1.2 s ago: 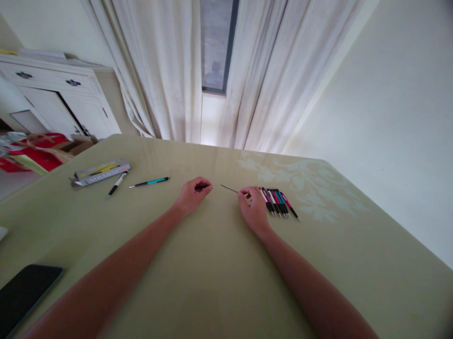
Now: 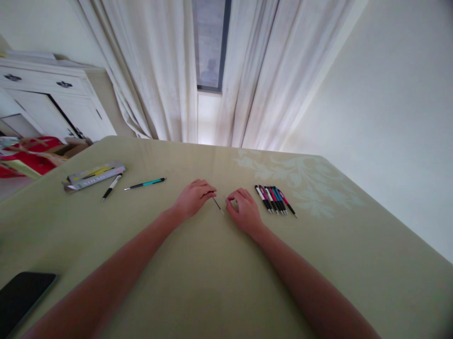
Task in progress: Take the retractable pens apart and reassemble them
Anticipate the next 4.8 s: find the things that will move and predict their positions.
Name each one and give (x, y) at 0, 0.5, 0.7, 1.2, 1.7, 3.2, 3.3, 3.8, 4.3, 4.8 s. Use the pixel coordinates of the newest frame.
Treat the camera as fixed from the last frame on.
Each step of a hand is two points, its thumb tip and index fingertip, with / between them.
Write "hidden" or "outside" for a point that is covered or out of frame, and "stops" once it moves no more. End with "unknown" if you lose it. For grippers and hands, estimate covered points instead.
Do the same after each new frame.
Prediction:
black grip section of pink pen: hidden (209, 200) (209, 199) (219, 199) (228, 198) (235, 202) stops
ink refill of pink pen: (218, 205) (218, 205) (218, 205) (218, 205) (218, 205) (218, 205) (218, 205) (218, 205) (216, 186) (213, 181)
left hand: (218, 195)/(218, 196) (218, 203)/(220, 204) (218, 201)/(220, 202) (222, 194)/(217, 191) (225, 201)/(225, 199) (193, 221)/(202, 197) (193, 221)/(202, 197) (212, 204)/(220, 197) (212, 191)/(213, 192) (220, 189)/(218, 189)
right hand: (228, 201)/(227, 203) (226, 204)/(227, 204) (226, 203)/(227, 204) (225, 202)/(225, 203) (233, 196)/(233, 194) (249, 191)/(249, 190) (246, 191)/(246, 191) (228, 200)/(228, 200) (232, 194)/(231, 195) (226, 200)/(225, 199)

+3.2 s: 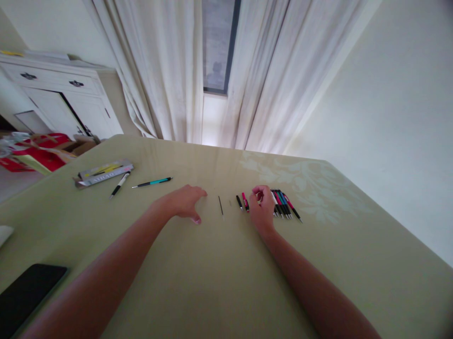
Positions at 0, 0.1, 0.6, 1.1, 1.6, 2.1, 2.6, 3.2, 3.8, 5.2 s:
black grip section of pink pen: (239, 202) (239, 202) (239, 202) (239, 202) (239, 202) (239, 202) (239, 202) (239, 201) (237, 199) (217, 197)
ink refill of pink pen: (221, 206) (221, 206) (221, 206) (225, 187) (223, 183) (225, 188) (220, 187) (215, 186) (216, 188) (232, 194)
left hand: (198, 221)/(207, 197) (198, 221)/(207, 198) (216, 205)/(224, 199) (217, 192)/(218, 194) (226, 191)/(223, 191) (229, 197)/(229, 195) (232, 200)/(232, 198) (223, 189)/(223, 188) (224, 192)/(224, 190) (227, 195)/(231, 195)
right hand: (254, 194)/(254, 192) (251, 194)/(251, 193) (232, 202)/(233, 202) (237, 195)/(236, 197) (231, 201)/(230, 201) (230, 202)/(231, 201) (231, 200)/(235, 198) (236, 200)/(239, 198) (234, 200)/(232, 198) (243, 195)/(236, 191)

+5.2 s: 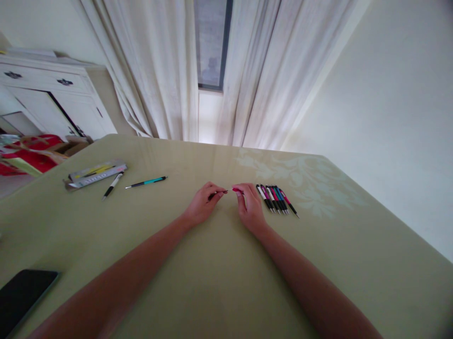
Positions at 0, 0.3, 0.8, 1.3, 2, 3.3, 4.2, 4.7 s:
pink pen barrel: (238, 191) (230, 197) (233, 197) (234, 199) (235, 198) stops
black grip section of pink pen: (213, 195) (214, 194) (214, 193) (215, 192) (217, 194) (222, 193) stops
left hand: (223, 193)/(228, 192) (225, 194)/(223, 192) (225, 198)/(223, 191) (225, 198)/(222, 191) (227, 197)/(224, 193) (223, 190)/(221, 191) (219, 186)/(218, 186) (220, 187)/(220, 186)
right hand: (239, 192)/(232, 188) (232, 197)/(224, 194) (229, 197)/(227, 196) (230, 196)/(229, 199) (228, 198)/(228, 198) (230, 195)/(229, 200) stops

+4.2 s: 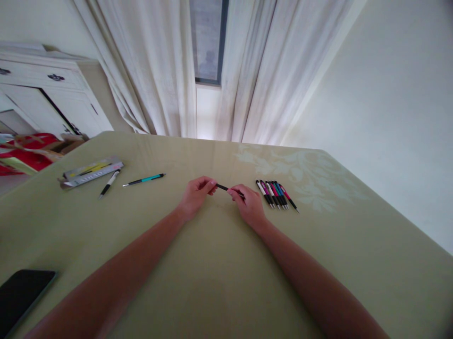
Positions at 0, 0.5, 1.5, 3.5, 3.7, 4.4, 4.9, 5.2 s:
teal pen barrel: (151, 177) (151, 177) (151, 177) hidden (209, 184) (230, 193) stops
black grip section of teal pen: (134, 183) (134, 183) (134, 183) hidden (192, 182) (218, 191) stops
right hand: (230, 190)/(229, 195) (231, 189)/(230, 195) (230, 191)/(230, 197) (268, 186)/(267, 187) (247, 188)/(246, 182) (224, 193)/(221, 193) stops

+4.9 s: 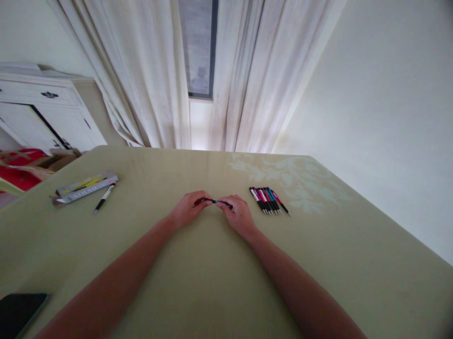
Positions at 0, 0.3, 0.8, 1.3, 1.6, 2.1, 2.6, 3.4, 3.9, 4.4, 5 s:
teal pen barrel: (224, 203) (223, 203) (222, 204) (220, 204) (220, 204) (225, 200) (235, 193) (229, 206) (226, 198) stops
black grip section of teal pen: (209, 201) (211, 203) (208, 203) (210, 206) (207, 204) (207, 202) (203, 202) (198, 201) (201, 200) (203, 198) (200, 201)
ink refill of teal pen: hidden hidden hidden hidden hidden (213, 203) (212, 198) (213, 203) (211, 203) (211, 206) (206, 212)
left hand: (212, 201)/(212, 203) (210, 201)/(208, 208) (212, 202)/(211, 206) (213, 203)/(210, 207) (213, 205)/(212, 207) (209, 199)/(213, 201) (209, 197)/(209, 201) (210, 197)/(205, 208) (201, 191)/(200, 199) (210, 198)/(211, 195) (214, 204)/(212, 205)
right hand: (217, 203)/(215, 201) (217, 203)/(215, 202) (215, 204)/(213, 203) (216, 205)/(214, 203) (217, 205)/(215, 203) (221, 200)/(220, 200) (231, 193)/(230, 192) (219, 201)/(219, 204) (217, 208)/(222, 213) (217, 210)/(220, 211) (215, 206)/(216, 207)

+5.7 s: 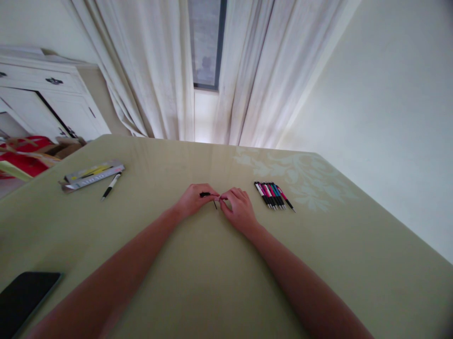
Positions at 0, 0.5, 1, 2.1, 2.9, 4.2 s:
black grip section of teal pen: (205, 194) (208, 194) hidden (225, 196) stops
ink refill of teal pen: (215, 205) (215, 205) (215, 205) (215, 205) (214, 205) (212, 195)
left hand: (219, 196)/(220, 197) (215, 195)/(215, 196) (219, 183)/(225, 182) (207, 184)/(208, 183) (217, 196)/(209, 196) (205, 195)/(217, 196)

